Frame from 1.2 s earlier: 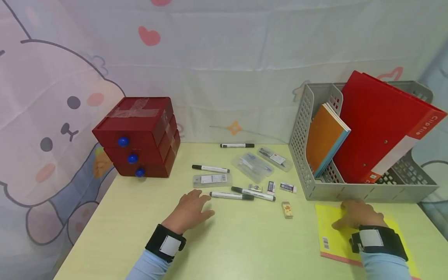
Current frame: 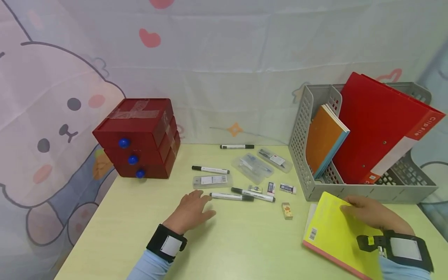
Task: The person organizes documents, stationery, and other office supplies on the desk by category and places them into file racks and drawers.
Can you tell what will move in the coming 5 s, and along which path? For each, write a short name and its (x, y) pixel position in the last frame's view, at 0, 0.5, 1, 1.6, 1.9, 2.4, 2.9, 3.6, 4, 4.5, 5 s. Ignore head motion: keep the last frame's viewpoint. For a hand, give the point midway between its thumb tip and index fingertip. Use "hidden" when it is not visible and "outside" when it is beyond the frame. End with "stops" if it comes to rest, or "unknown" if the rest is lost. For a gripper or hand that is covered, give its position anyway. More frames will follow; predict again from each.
yellow notebook with pink spine: (348, 236) (303, 216) (264, 216) (243, 179) (235, 166) (250, 166) (287, 158) (346, 132) (354, 125) (331, 126) (324, 139)
left hand: (220, 201) (233, 200) (242, 205) (220, 174) (214, 170) (224, 179) (216, 185) (208, 200) stops
right hand: (336, 202) (303, 179) (262, 178) (286, 176) (273, 178) (277, 165) (306, 154) (360, 127) (367, 118) (339, 127) (328, 155)

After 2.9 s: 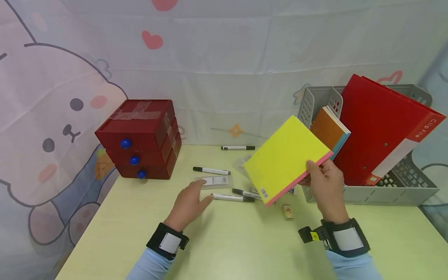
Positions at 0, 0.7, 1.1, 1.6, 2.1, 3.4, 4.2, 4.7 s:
yellow notebook with pink spine: (288, 159) (347, 134) (355, 126) (332, 127) (325, 141) stops
red drawer with blue knob: (127, 142) (127, 142) (127, 142) hidden hidden (127, 142) (119, 154) (114, 165)
left hand: (217, 186) (209, 201) (211, 201) (210, 203) (212, 203) (141, 148) (127, 167) (119, 182)
right hand: (308, 156) (361, 128) (368, 119) (340, 129) (329, 157) (298, 218) (297, 218) (295, 215)

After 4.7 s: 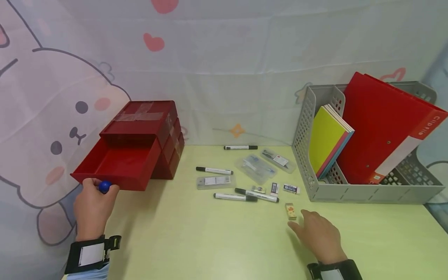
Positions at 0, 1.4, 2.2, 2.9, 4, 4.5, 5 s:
small yellow eraser: (290, 211) (289, 209) (289, 209) (280, 211) (252, 209) (222, 176) (166, 152)
left hand: (123, 182) (218, 190) (236, 200) (254, 201) (253, 205) (226, 177) (177, 153)
right hand: (298, 214) (292, 213) (296, 211) (288, 210) (268, 209) (272, 209) (273, 209)

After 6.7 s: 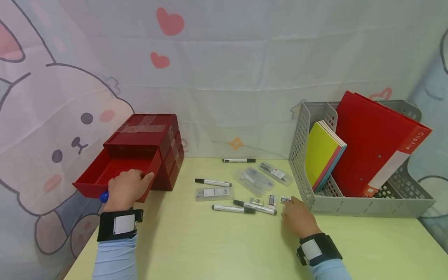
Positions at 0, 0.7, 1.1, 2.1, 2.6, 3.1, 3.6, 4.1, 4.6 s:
white eraser in blue sleeve: (286, 201) (286, 201) (287, 201) (287, 200) (288, 202) (288, 205) (290, 209) (286, 217) (252, 228)
left hand: (161, 175) (160, 178) (156, 179) (163, 174) (163, 170) (196, 173) (219, 204) (229, 209) (248, 215)
right hand: (286, 204) (289, 207) (288, 207) (287, 208) (288, 209) (292, 210) (297, 209) (295, 216) (263, 224)

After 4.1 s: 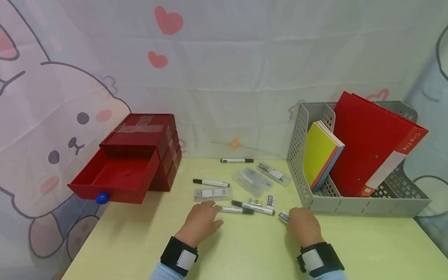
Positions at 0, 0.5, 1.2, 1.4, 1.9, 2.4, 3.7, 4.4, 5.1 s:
white eraser in blue sleeve: (284, 217) (251, 229) (246, 227) (243, 224) (224, 201) (193, 181) (137, 177) (139, 175) (135, 183)
left hand: (228, 210) (247, 215) (249, 222) (246, 219) (227, 202) (201, 182) (147, 178) (152, 173) (192, 172)
right hand: (293, 216) (262, 225) (255, 223) (257, 220) (272, 217) (280, 216) (280, 218) (283, 210) (280, 205)

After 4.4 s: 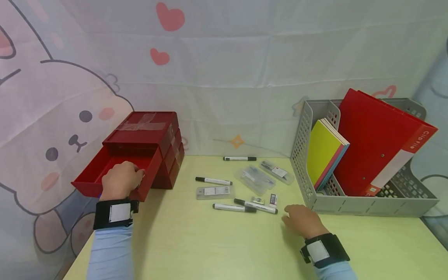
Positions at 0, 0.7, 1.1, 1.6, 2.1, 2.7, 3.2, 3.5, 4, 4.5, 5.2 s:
white eraser in blue sleeve: (142, 173) (138, 182) stops
white eraser in blue sleeve: (274, 199) (274, 199) (273, 199) (273, 198) (274, 201) (279, 200) (257, 209) (249, 218) (249, 218) (226, 199) (169, 166)
left hand: (155, 171) (194, 170) (212, 196) (219, 206) (225, 208) (237, 207) (248, 204) (250, 213) (250, 214) (230, 198) (181, 165)
right hand: (286, 209) (283, 204) (279, 202) (279, 202) (285, 201) (289, 203) (269, 209) (261, 216) (258, 213) (277, 213) (281, 212)

